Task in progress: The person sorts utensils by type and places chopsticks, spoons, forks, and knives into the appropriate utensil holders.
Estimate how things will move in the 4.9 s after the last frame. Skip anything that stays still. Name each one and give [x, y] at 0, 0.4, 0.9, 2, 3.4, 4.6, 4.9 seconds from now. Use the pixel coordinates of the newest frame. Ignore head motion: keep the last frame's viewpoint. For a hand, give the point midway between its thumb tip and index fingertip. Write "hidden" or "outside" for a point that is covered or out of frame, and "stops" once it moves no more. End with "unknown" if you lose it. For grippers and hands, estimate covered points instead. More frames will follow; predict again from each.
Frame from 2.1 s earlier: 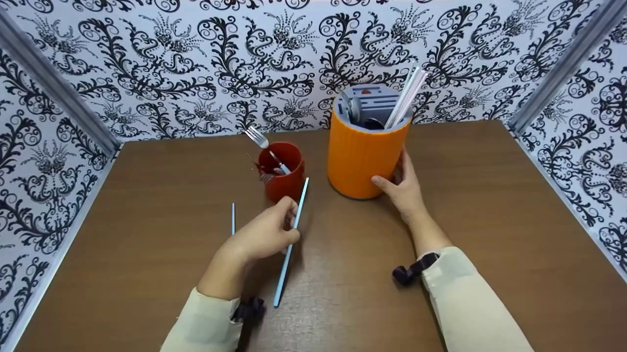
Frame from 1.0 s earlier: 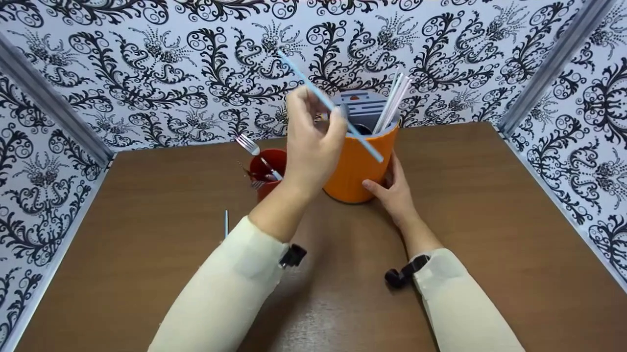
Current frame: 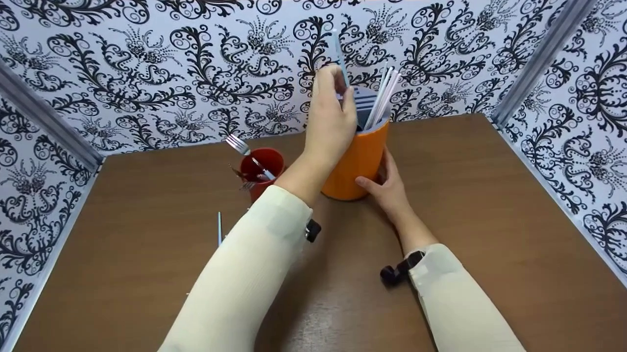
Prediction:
light blue chopstick: [346, 78] [364, 85] [370, 90] [373, 104] stops
left hand: [351, 85] [365, 93] [368, 100] [353, 115] [299, 206] [275, 213] [267, 215]

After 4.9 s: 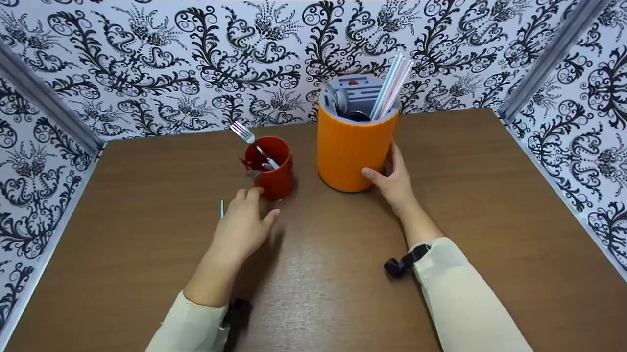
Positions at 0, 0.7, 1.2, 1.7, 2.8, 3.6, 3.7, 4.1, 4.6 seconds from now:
periwinkle blue chopstick: [222, 213] [222, 213] [222, 213] [223, 255] [229, 254] [234, 244] [235, 242] [240, 234] [243, 220]
left hand: [271, 204] [244, 201] [230, 211] [225, 229] [229, 228] [236, 223] [237, 223] [241, 217] [243, 203]

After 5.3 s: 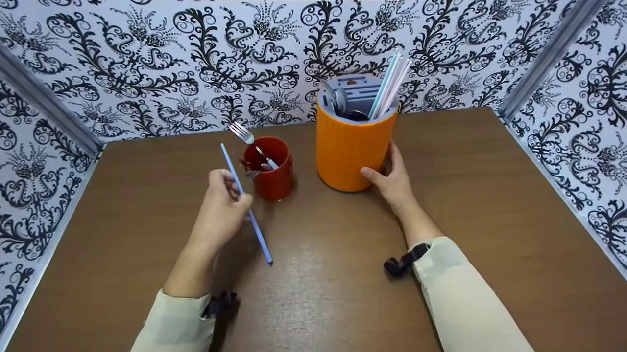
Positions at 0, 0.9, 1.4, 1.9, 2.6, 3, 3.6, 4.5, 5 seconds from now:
periwinkle blue chopstick: [246, 202] [282, 168] [313, 125] [320, 73] [349, 64] [363, 63] [373, 78] [383, 88] [381, 94]
left hand: [242, 191] [284, 164] [316, 126] [331, 77] [357, 66] [369, 71] [375, 86] [375, 89] unknown

